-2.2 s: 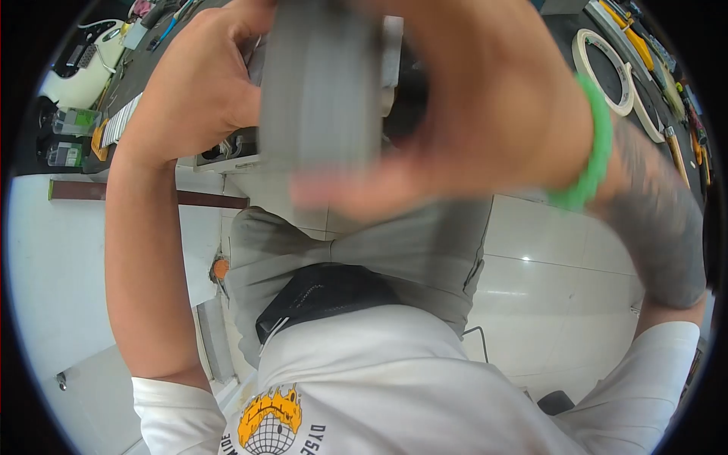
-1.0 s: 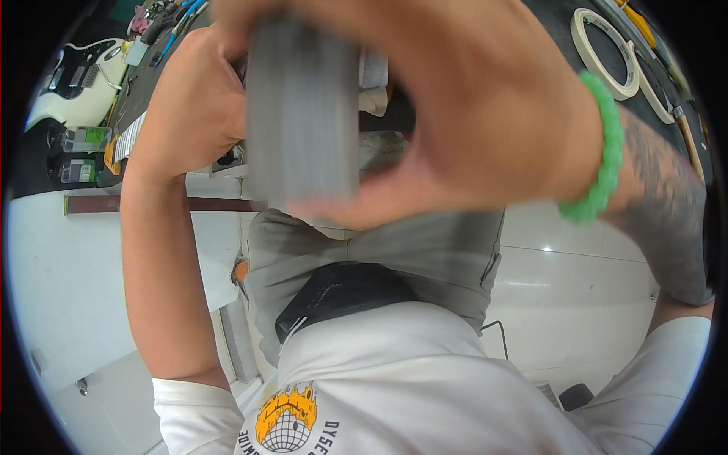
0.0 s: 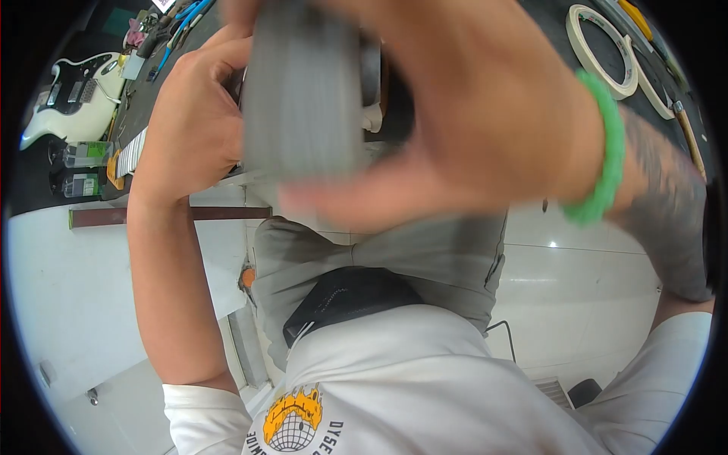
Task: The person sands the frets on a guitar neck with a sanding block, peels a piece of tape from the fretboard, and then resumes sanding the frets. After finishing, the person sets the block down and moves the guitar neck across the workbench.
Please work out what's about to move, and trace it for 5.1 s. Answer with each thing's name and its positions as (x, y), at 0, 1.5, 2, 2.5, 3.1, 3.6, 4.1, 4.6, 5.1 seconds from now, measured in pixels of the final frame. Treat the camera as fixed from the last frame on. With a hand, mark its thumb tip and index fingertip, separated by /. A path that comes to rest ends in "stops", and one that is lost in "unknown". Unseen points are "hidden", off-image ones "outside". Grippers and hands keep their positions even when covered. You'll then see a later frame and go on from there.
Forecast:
green-edged sanding block: (305, 91) outside outside outside outside hidden hidden hidden hidden
blue-edged sanding block: hidden hidden outside (317, 5) outside (339, 5) (315, 90) outside (313, 95)
taped guitar neck: (132, 154) (277, 90) (163, 127) (164, 135) (159, 138) (141, 158) (139, 160) (131, 169) (130, 175)
left hand: (302, 134)/(296, 62) (311, 146)/(306, 41) (317, 142)/(308, 43) (314, 134)/(301, 41) (315, 140)/(297, 41) (316, 161)/(290, 48) (315, 157)/(296, 51) (313, 165)/(285, 54) (324, 176)/(285, 56)
right hand: (306, 229)/(246, 33) (453, 20)/outside unknown

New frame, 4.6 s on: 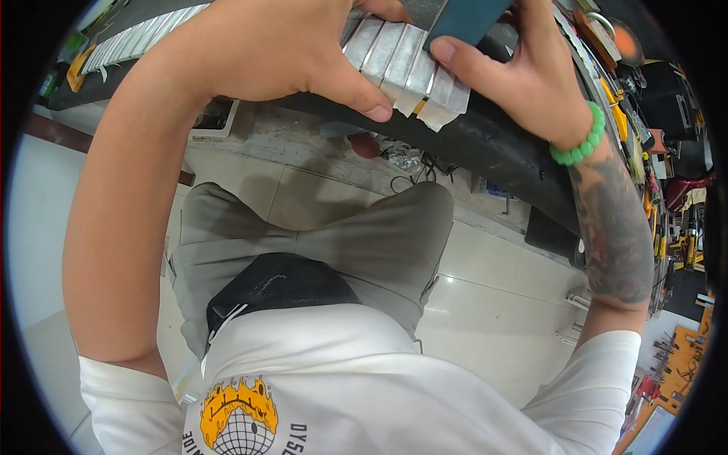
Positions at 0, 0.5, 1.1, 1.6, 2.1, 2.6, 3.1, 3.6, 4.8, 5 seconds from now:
blue-edged sanding block: (469, 19) (450, 76) (470, 39) (476, 27) (460, 24) (463, 24) (449, 84) (475, 41) (466, 57) (473, 2)
taped guitar neck: (159, 30) (158, 33) (158, 30) (389, 59) (389, 64) (389, 65) (379, 63) (183, 20) (200, 11) (202, 11)
left hand: (376, 126)/(391, 24) (395, 138)/(394, 26) (370, 117)/(385, 21) (385, 123)/(387, 19) (378, 121)/(388, 20) (378, 119)/(386, 27) (386, 146)/(384, 32) (391, 125)/(403, 32) (360, 98)/(386, 23) (360, 111)/(386, 28)
right hand: (444, 64)/outside (409, 92)/outside (452, 120)/outside (442, 74)/outside (440, 104)/outside (440, 90)/outside (419, 177)/outside (436, 46)/outside (457, 156)/outside (452, 54)/outside

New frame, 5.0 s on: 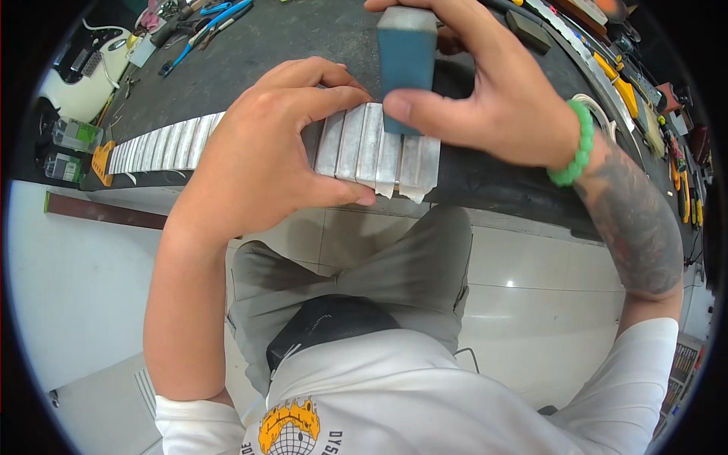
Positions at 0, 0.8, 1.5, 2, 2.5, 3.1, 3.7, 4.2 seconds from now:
blue-edged sanding block: (407, 59) (387, 55) (263, 188) (385, 66) (437, 17) (405, 79) (418, 147) (423, 85)
taped guitar neck: (193, 142) (204, 138) (340, 158) (334, 164) (186, 152) (184, 165) (197, 170) (201, 161)
left hand: (350, 188)/(350, 105) (362, 179)/(358, 98) (338, 179)/(327, 135) (313, 237)/(312, 199) (357, 186)/(342, 115) (364, 210)/(363, 114) (370, 207)/(377, 107) (356, 182)/(360, 112)
right hand: (404, 125)/(390, 1) (433, 109)/outside (384, 203)/(294, 52) (404, 108)/outside (464, 38)/outside (412, 101)/(417, 5) (412, 155)/(409, 53) (402, 121)/(422, 15)

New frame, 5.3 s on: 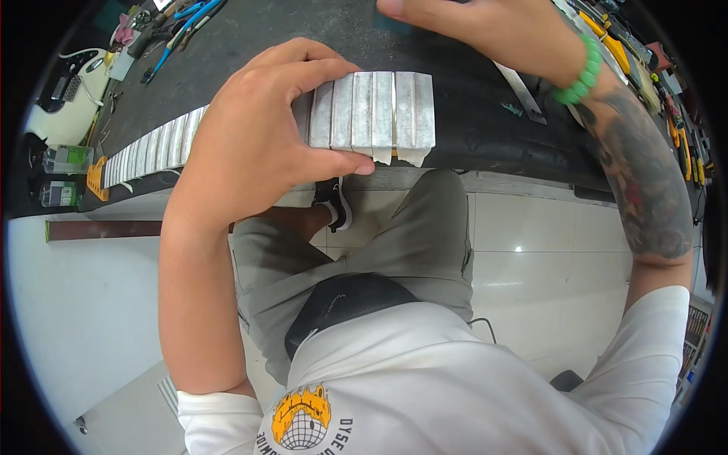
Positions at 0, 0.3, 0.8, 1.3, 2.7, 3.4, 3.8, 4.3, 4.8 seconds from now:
blue-edged sanding block: (392, 20) (417, 37) (395, 164) outside (520, 38) stops
taped guitar neck: (182, 139) (181, 139) (180, 141) (187, 140) (195, 133) (169, 142) (177, 138) (172, 140) (163, 140)
left hand: (341, 157)/(339, 70) (344, 160)/(343, 76) (350, 162)/(339, 81) (339, 159)/(345, 70) (364, 166)/(406, 30) (368, 171)/(409, 7) (375, 175)/(406, 11) (388, 184)/outside (394, 178)/outside
right hand: (387, 12)/outside (402, 99)/outside (398, 116)/outside (490, 21)/outside (401, 189)/(403, 174) (413, 176)/(398, 170) (407, 172)/(397, 177) (409, 172)/(408, 172) (410, 178)/(417, 164)

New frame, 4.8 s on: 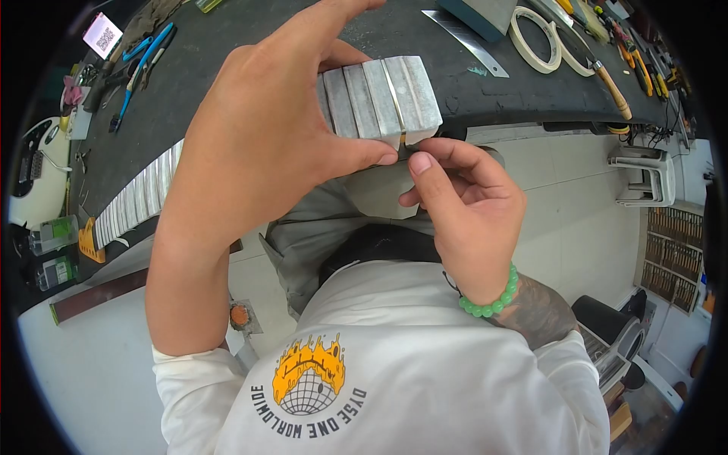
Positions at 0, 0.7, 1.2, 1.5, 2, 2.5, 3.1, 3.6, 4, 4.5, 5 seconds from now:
taped guitar neck: (165, 176) (163, 179) (187, 162) (194, 141) (201, 143) (287, 122) stops
strip of masking tape: (402, 94) (402, 97) (398, 99) (382, 59) (378, 4) outside (403, 28) (404, 57) (407, 55) (406, 50) (404, 48)
left hand: (411, 154)/outside (398, 162)/outside (382, 125)/outside (378, 107)/outside (385, 103)/outside outside outside (398, 22)/(371, 25) (396, 24)/(370, 34) (394, 23)/(371, 33) (400, 22)/(373, 34)
right hand: (417, 151)/(416, 138) (409, 150)/(409, 149) (429, 133)/(412, 140) (429, 56)/(404, 66) outside outside (428, 95)/(422, 120) (415, 96)/(414, 122) (419, 108)/(415, 126) stops

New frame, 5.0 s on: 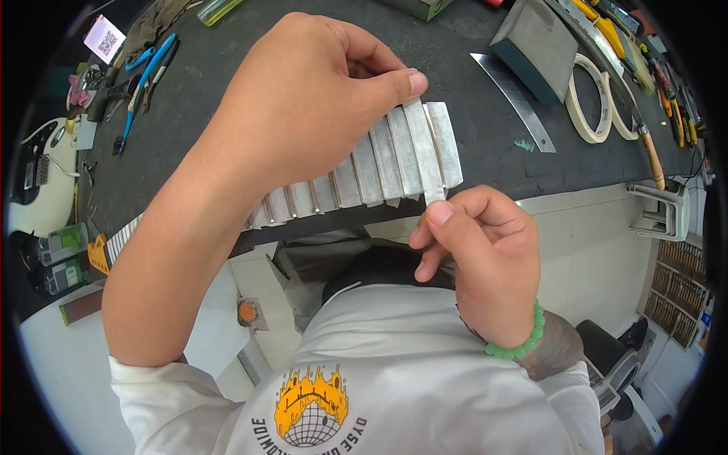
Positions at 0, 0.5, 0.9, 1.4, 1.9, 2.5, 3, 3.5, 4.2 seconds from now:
green-edged sanding block: (414, 7) (414, 7) (414, 7) (414, 7) (414, 7) (414, 7) (414, 7) (414, 7) outside
taped guitar neck: (293, 200) (293, 200) (293, 200) (293, 200) (293, 200) (214, 208) (218, 201) (221, 203) (212, 208)
strip of masking tape: (424, 150) (424, 152) (423, 153) (420, 154) (416, 159) (420, 172) stops
left hand: (425, 80)/(391, 86) (429, 83)/(393, 86) (432, 81)/(392, 89) (437, 90)/(406, 94) (427, 107)/(382, 111) (420, 187)/(424, 72) (414, 187)/(418, 126) (431, 194)/(420, 152) (412, 183)/(406, 86)
right hand: (428, 203)/(427, 218) (433, 199)/(428, 222) (434, 198)/(429, 221) (428, 193)/(425, 213) (421, 189)/(426, 211) (465, 218)/(472, 247) (535, 218)/(530, 243) (600, 128)/(606, 112) outside

